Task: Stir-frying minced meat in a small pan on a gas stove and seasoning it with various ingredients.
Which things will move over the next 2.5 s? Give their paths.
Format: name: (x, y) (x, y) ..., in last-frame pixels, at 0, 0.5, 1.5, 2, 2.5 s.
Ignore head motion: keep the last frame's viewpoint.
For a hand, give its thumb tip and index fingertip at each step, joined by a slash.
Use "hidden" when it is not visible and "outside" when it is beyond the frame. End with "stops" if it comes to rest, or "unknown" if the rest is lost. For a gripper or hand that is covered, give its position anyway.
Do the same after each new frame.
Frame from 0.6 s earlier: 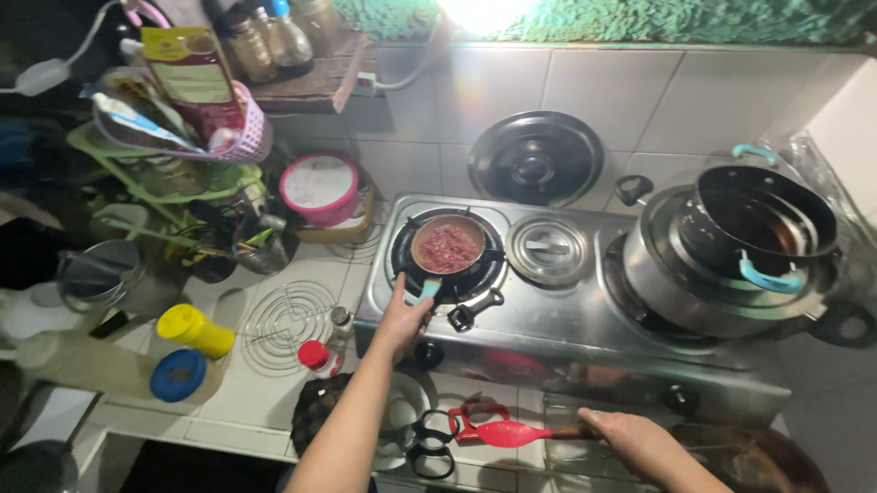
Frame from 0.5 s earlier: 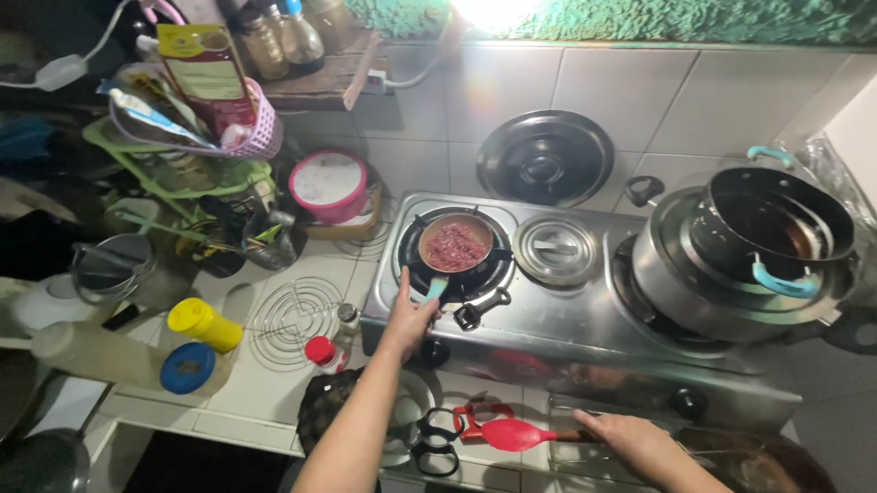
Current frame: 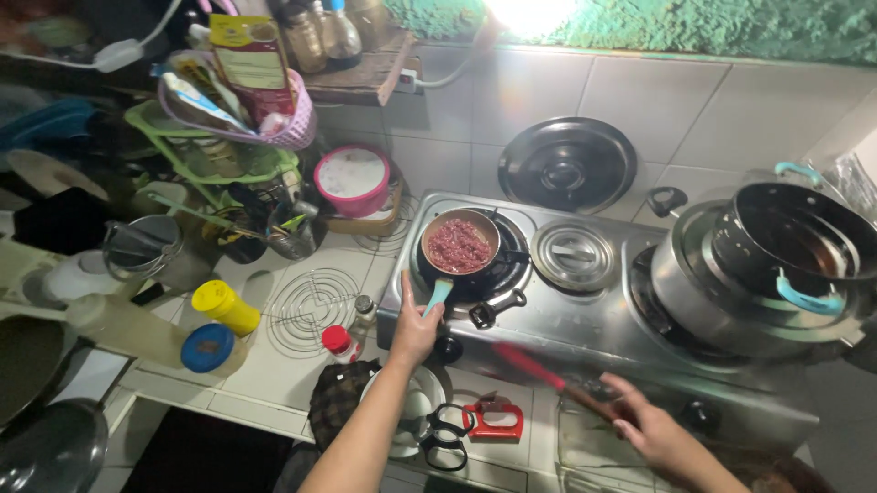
small frying pan with teal handle, containing minced meat: (459, 246) (402, 263) outside hidden hidden
red silicone spoon with wooden handle: (554, 381) (584, 323) outside outside hidden
left hand: (441, 307)/(399, 271) (389, 347)/(340, 308) outside unknown
right hand: (616, 425)/(602, 381) (599, 395)/(614, 353) outside outside unknown

